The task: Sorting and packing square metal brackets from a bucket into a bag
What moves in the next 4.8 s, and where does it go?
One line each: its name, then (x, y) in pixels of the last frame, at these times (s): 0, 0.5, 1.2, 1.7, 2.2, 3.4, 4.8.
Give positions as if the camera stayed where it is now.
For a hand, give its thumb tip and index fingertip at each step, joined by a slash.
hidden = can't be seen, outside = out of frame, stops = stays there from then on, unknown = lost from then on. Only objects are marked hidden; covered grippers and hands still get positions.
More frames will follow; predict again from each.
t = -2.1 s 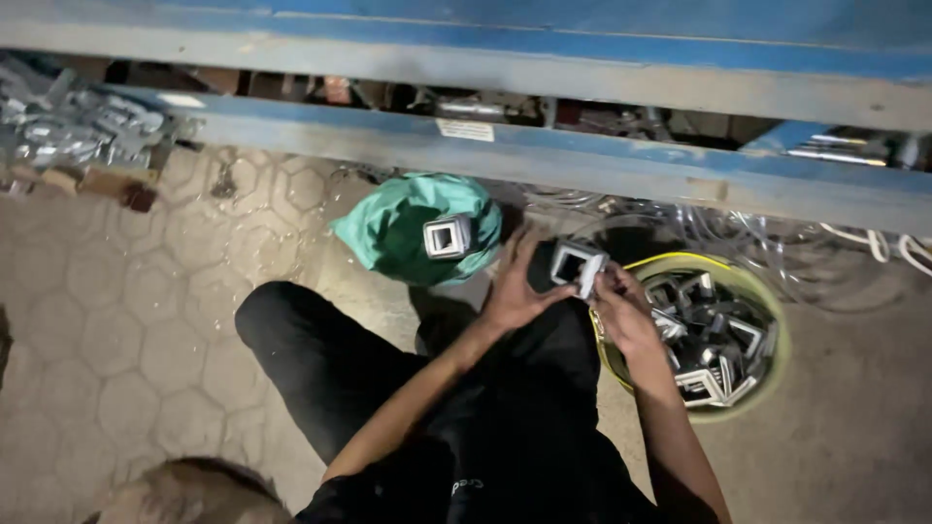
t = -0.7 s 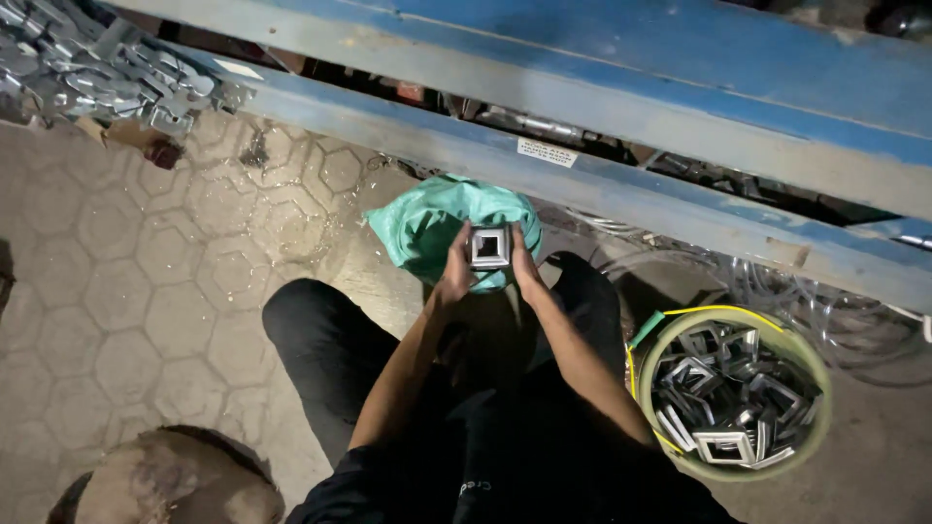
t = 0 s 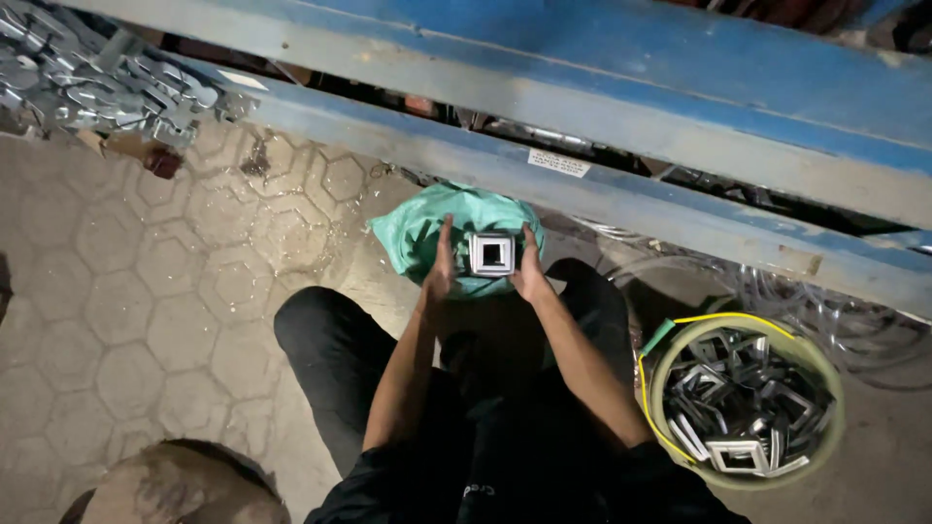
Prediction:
stack of square metal brackets: (492, 253) (486, 262) (477, 263) (445, 249) (426, 253) (434, 269) (434, 269)
stack of square metal brackets: hidden hidden hidden (484, 250) (468, 265) (475, 273) (475, 273)
left hand: (446, 209)/(448, 214) (466, 230)/(475, 229) (487, 228)/(482, 237) (475, 247)/(452, 239) (438, 228)/(436, 238) (625, 351)/(623, 337) (678, 376)/(699, 365)
right hand: (523, 212)/(510, 229) (505, 219)/(495, 238) (493, 217)/(495, 236) (464, 224)/(464, 239) (468, 235)/(461, 228) (774, 413)/(780, 414) (719, 392)/(705, 384)

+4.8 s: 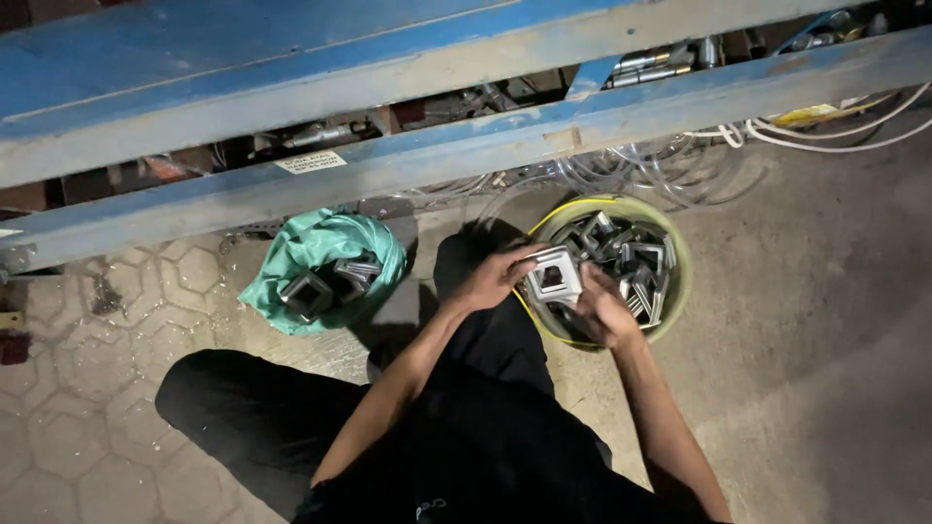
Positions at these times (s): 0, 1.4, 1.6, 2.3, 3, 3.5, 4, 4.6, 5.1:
bunch of square metal brackets: (553, 275) (645, 283) (587, 273) (465, 278) (312, 304) (309, 301) (293, 311) stops
left hand: (532, 268)/(544, 250) (560, 261)/(564, 241) (558, 259)/(559, 232) (476, 308)/(446, 249) (316, 316)/(296, 284) (318, 321)/(285, 282) (430, 291)/(398, 246) (533, 294)/(533, 257) (519, 253)/(529, 254)
right hand: (578, 262)/(574, 262) (689, 258)/(651, 253) (630, 244)/(589, 244) (468, 258)/(466, 269) (417, 277)/(411, 280) (432, 274)/(422, 278) (572, 246)/(576, 236) (570, 289)/(574, 268) (559, 273)/(556, 269)

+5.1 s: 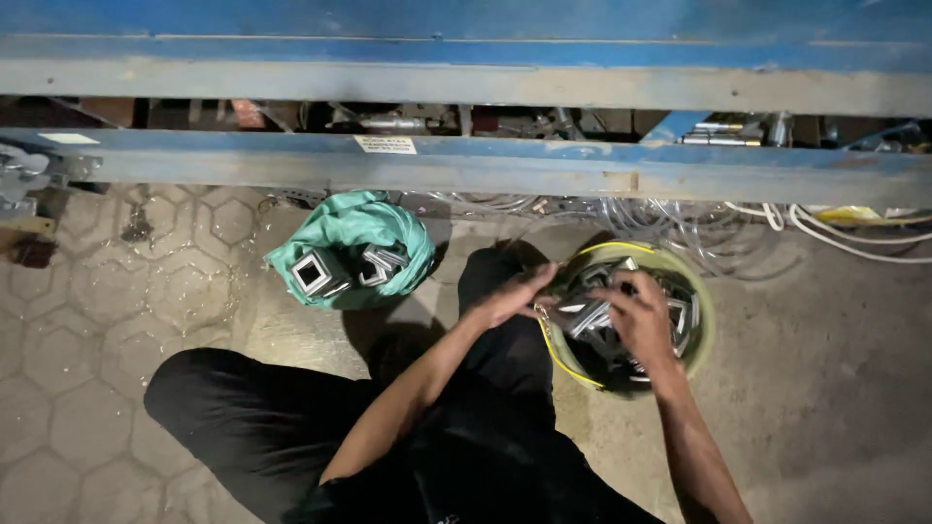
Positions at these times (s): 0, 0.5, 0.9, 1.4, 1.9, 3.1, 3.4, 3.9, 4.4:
bunch of square metal brackets: (590, 313) (491, 282) (455, 267) (422, 281) (336, 256) (375, 257) stops
bunch of square metal brackets: hidden hidden hidden hidden hidden hidden (622, 267) (586, 278) (554, 268)
left hand: (559, 269)/(564, 272) (480, 248)/(487, 243) (437, 244)/(430, 243) (439, 312)/(423, 250) (331, 266)/(325, 235) (484, 286)/(472, 235) (484, 292)/(476, 240) (551, 288)/(544, 241) (527, 271)/(533, 266)
right hand: (596, 298)/(593, 293) (543, 253)/(520, 251) (484, 239)/(455, 244) (446, 244)/(425, 251) (516, 244)/(491, 246) (589, 295)/(619, 268) (596, 291)/(620, 265) (603, 278)/(611, 262) (570, 264)/(577, 254)

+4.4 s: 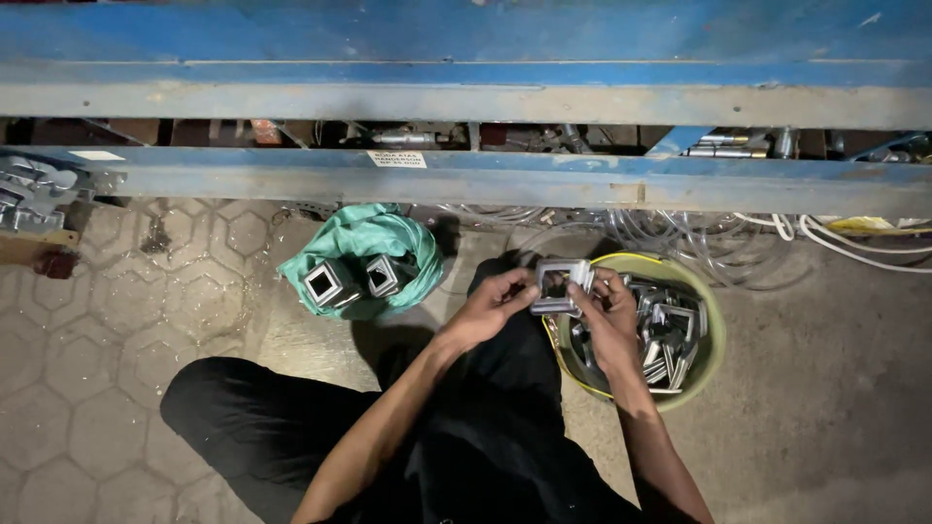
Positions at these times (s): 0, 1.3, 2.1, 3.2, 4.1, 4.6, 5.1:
bunch of square metal brackets: (561, 287) (536, 275) (439, 261) (331, 266) (319, 281) stops
bunch of square metal brackets: hidden hidden hidden hidden (686, 304) (697, 345) (593, 317)
left hand: (533, 289)/(539, 285) (546, 308)/(540, 296) (468, 283)/(421, 241) (361, 268)/(297, 250) (588, 337)/(601, 311) (615, 335)/(616, 330) (594, 303)/(599, 293)
right hand: (576, 283)/(583, 273) (553, 298)/(561, 288) (542, 299)/(542, 283) (650, 280)/(653, 271) (690, 314)/(712, 290) (733, 348)/(701, 329) (608, 303)/(595, 297)

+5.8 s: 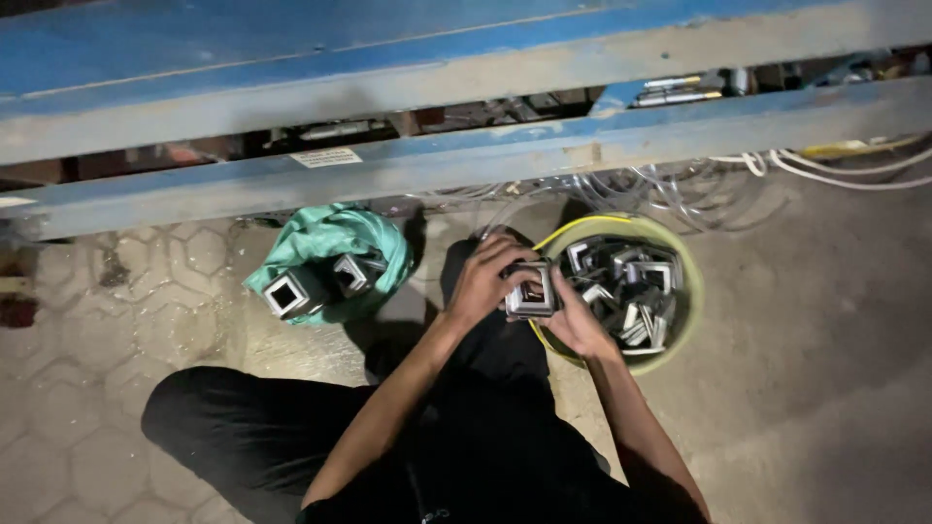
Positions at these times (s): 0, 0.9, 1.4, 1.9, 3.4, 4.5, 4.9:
bunch of square metal brackets: (529, 288) (365, 274) (367, 269) (357, 276) (365, 274) stops
bunch of square metal brackets: hidden hidden hidden hidden (657, 314) (653, 315) (713, 304)
left hand: (542, 275)/(539, 254) (359, 286)/(365, 284) (355, 270)/(349, 278) (365, 271)/(340, 286) (534, 280)/(517, 240) (549, 292)/(545, 259) (550, 292)/(546, 261)
right hand: (551, 265)/(524, 269) (408, 309)/(404, 248) (446, 309)/(445, 268) (490, 294)/(493, 264) (651, 320)/(660, 294) (657, 327)/(654, 305) (717, 294)/(726, 265)

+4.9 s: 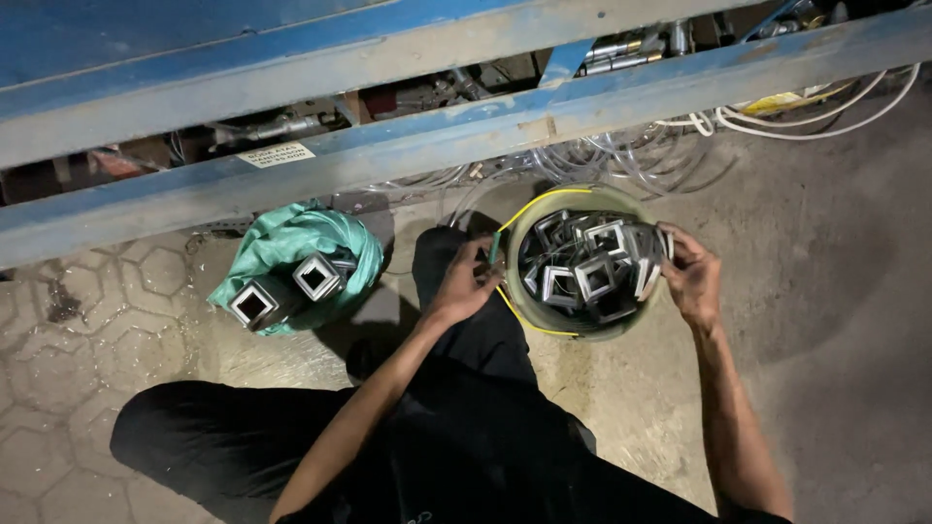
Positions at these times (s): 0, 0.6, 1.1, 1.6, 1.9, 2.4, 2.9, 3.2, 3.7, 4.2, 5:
bunch of square metal brackets: (652, 262) (487, 229) (416, 235) (429, 242) (433, 249) (347, 281) (289, 295) (296, 291) (302, 293) stops
left hand: (499, 272)/(492, 242) (484, 258)/(481, 249) (419, 244)/(415, 237) (433, 245)/(434, 237) (435, 259)/(431, 252) (369, 279)/(366, 278) (308, 300)/(309, 306) (311, 290)/(311, 301) (303, 289)/(302, 310) (396, 301)/(385, 295) (525, 288)/(509, 257)
right hand: (654, 252)/(659, 223) (497, 242)/(505, 202) (470, 234)/(472, 203) (440, 259)/(444, 222) (437, 269)/(456, 210) (382, 285)/(341, 252) (311, 297)/(263, 283) (318, 311)/(280, 290) (418, 267)/(416, 247) (601, 252)/(605, 242) (609, 286)/(614, 280)

